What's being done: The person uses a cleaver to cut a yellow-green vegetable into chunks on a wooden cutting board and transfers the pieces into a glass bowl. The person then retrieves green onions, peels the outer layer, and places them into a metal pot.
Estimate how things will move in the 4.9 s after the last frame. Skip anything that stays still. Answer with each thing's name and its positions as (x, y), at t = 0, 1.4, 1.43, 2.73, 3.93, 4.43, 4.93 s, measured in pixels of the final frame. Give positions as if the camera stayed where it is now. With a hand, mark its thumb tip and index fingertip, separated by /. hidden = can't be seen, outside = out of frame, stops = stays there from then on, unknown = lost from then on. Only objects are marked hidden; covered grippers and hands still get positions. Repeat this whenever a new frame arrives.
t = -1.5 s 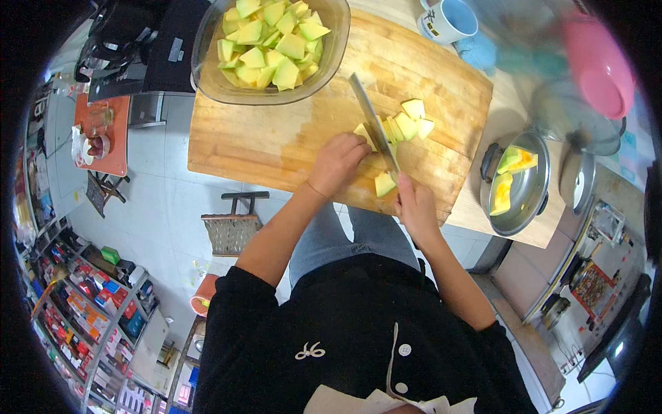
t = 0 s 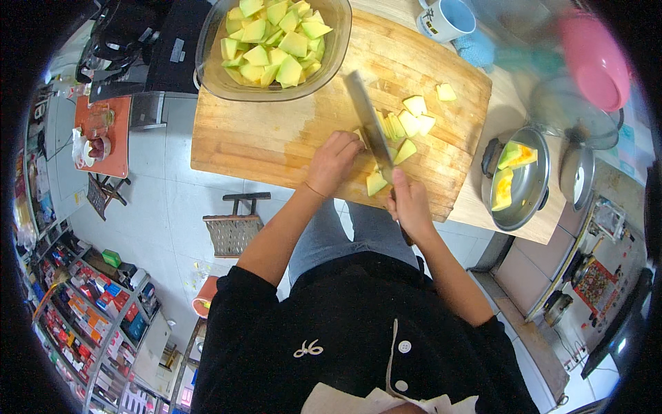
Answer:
cleaver with wooden handle: (373, 131) (385, 145) (384, 145) (355, 46) (459, 163) (411, 154) (380, 97)
bunch of chopped squash pieces: (407, 123) (407, 123) (407, 123) (407, 123) (408, 133) (415, 128) (371, 56)
left hand: (355, 155)/(361, 144) (364, 143)/(362, 134) (363, 143)/(362, 134) (200, 14)/(211, 9) (423, 117)/(429, 105) (428, 152)/(422, 112) (383, 69)/(367, 38)
right hand: (394, 169)/(384, 192) (408, 184)/(395, 210) (403, 183)/(392, 207) (403, 97)/(413, 76) (452, 197)/(443, 206) (400, 188)/(395, 198) (372, 151)/(368, 169)

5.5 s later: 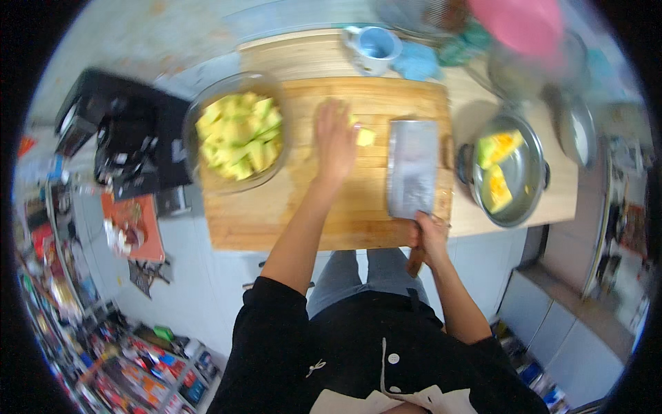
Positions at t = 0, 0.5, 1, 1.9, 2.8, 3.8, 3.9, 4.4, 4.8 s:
cleaver with wooden handle: (414, 178) (368, 168) (393, 178) stops
broad yellow-green squash wedge: (496, 189) (496, 189) (496, 189) (496, 189) (504, 181) (521, 163) (520, 168) (572, 176) (504, 164)
left hand: (355, 124)/(347, 108) (350, 139)/(343, 116) (261, 157)/(260, 134) (477, 187)/(485, 177) (502, 166)/(485, 163) (510, 164)/(502, 142) (514, 171)/(499, 154) (564, 173)/(552, 146) (486, 167)/(477, 134)
right hand: (415, 211)/(414, 222) (358, 212)/(358, 231) (403, 215)/(401, 228) (411, 220)/(407, 207) (522, 221)/(521, 204) (530, 234)/(532, 219) (530, 232)/(533, 217) (552, 212)/(551, 197) (536, 218)/(534, 204)

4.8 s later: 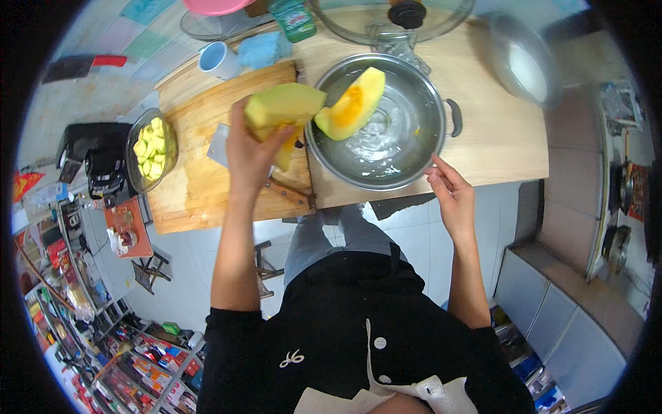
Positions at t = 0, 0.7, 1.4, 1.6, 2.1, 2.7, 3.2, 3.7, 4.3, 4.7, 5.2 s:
cleaver with wooden handle: (220, 148) (224, 166) (188, 190) (197, 186) (179, 190) (187, 171) (182, 166) (184, 155) (185, 163) (182, 156) (235, 139)
broad yellow-green squash wedge: (283, 116) (205, 178) (223, 172) (225, 170) (229, 154) (247, 160) (240, 181) (246, 174) (243, 161) (246, 177) (214, 161)
left hand: (287, 126)/(258, 100) (212, 190)/(209, 177) (214, 160)/(212, 142) (224, 166)/(215, 155) (227, 169)/(233, 166) (241, 173)/(241, 170) (250, 175)/(245, 173) (256, 175)/(249, 175) (255, 180)/(252, 170) (259, 185)/(252, 173) (225, 162)/(215, 146)
right hand: (432, 173)/(435, 156) (296, 191)/(280, 158) (272, 197)/(278, 212) (278, 198)/(283, 199) (266, 211)/(261, 186) (260, 209)/(262, 184) (263, 192)/(268, 173) (249, 170)/(258, 156) (279, 186)/(286, 168) (254, 176)/(254, 159) (305, 174)/(310, 180)

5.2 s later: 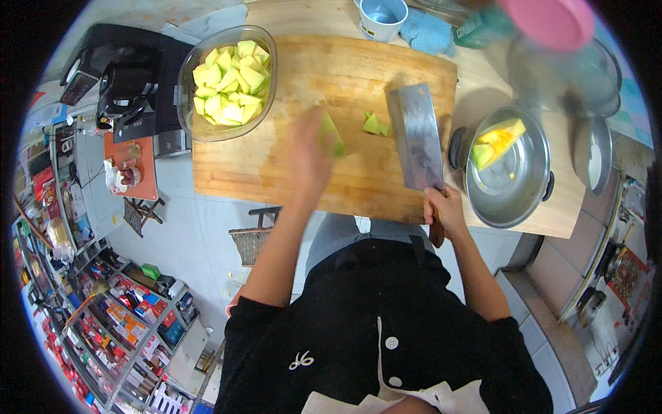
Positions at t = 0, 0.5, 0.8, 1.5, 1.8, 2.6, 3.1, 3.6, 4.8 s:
cleaver with wooden handle: (419, 146) (433, 143) (318, 170) (192, 354) (220, 302) (375, 170) (335, 170) (333, 174) (392, 145)
broad yellow-green squash wedge: (330, 136) (315, 138) (315, 138) (315, 138) (315, 138) (331, 135) (323, 158) (323, 158) (310, 150)
left hand: (337, 138)/(328, 114) (417, 141)/(401, 114) (287, 218)/(247, 207) (219, 369)/(217, 364) (218, 356)/(216, 349) (319, 135)/(306, 121) (315, 115)/(320, 91) (356, 143)/(373, 117) (304, 167)/(320, 146)
right hand: (426, 187)/(426, 194) (425, 200)/(425, 209) (361, 241)/(364, 244) (214, 357)/(218, 355) (252, 320)/(259, 319) (388, 217)/(387, 218) (363, 214)/(364, 199) (359, 215)/(359, 201) (403, 190)/(404, 199)

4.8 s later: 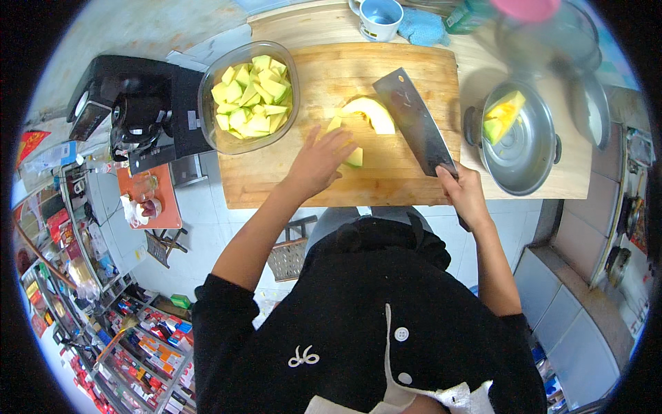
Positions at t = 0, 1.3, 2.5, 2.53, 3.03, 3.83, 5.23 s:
cleaver with wooden handle: (420, 130) (417, 167) (388, 162) (385, 157) (390, 175) (369, 144) (384, 175)
broad yellow-green squash wedge: (345, 145) (365, 158) (356, 147) (356, 147) (343, 151) stops
left hand: (340, 164)/(354, 141) (355, 155)/(354, 153) (373, 168)/(377, 159) (373, 168)/(377, 160) (375, 170)/(377, 158) (374, 169)/(376, 160) (370, 167)/(371, 158)
right hand: (437, 170)/(439, 178) (432, 203)/(435, 202) (414, 196)/(418, 190) (411, 188)/(414, 182) (413, 210)/(420, 199) (393, 178)/(399, 170) (407, 212)/(414, 202)

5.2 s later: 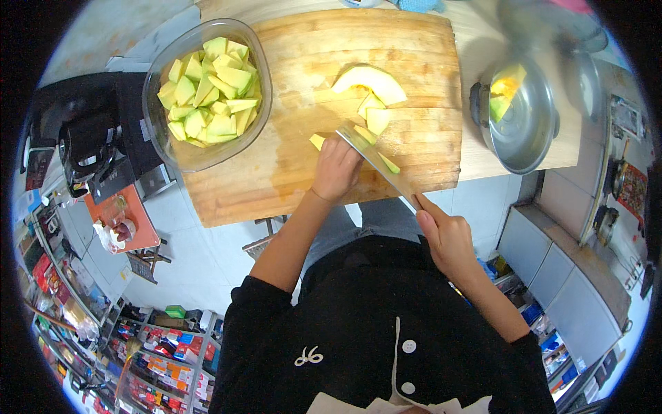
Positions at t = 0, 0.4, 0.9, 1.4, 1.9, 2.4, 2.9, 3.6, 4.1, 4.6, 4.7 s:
cleaver with wooden handle: (381, 168) (370, 165) (371, 166) (364, 167) (369, 143) (355, 123) (349, 127) (363, 157) (359, 156) (366, 151) (363, 163)
right hand: (413, 210)/(417, 195) (407, 207)/(409, 190) (407, 205)/(407, 191) (400, 208)/(402, 192) (398, 184)/(398, 172) (387, 169)/(390, 157) (385, 167)/(388, 160) (404, 197)/(404, 193) (397, 198)/(398, 189) (397, 195)/(397, 189) (398, 205)/(400, 199)

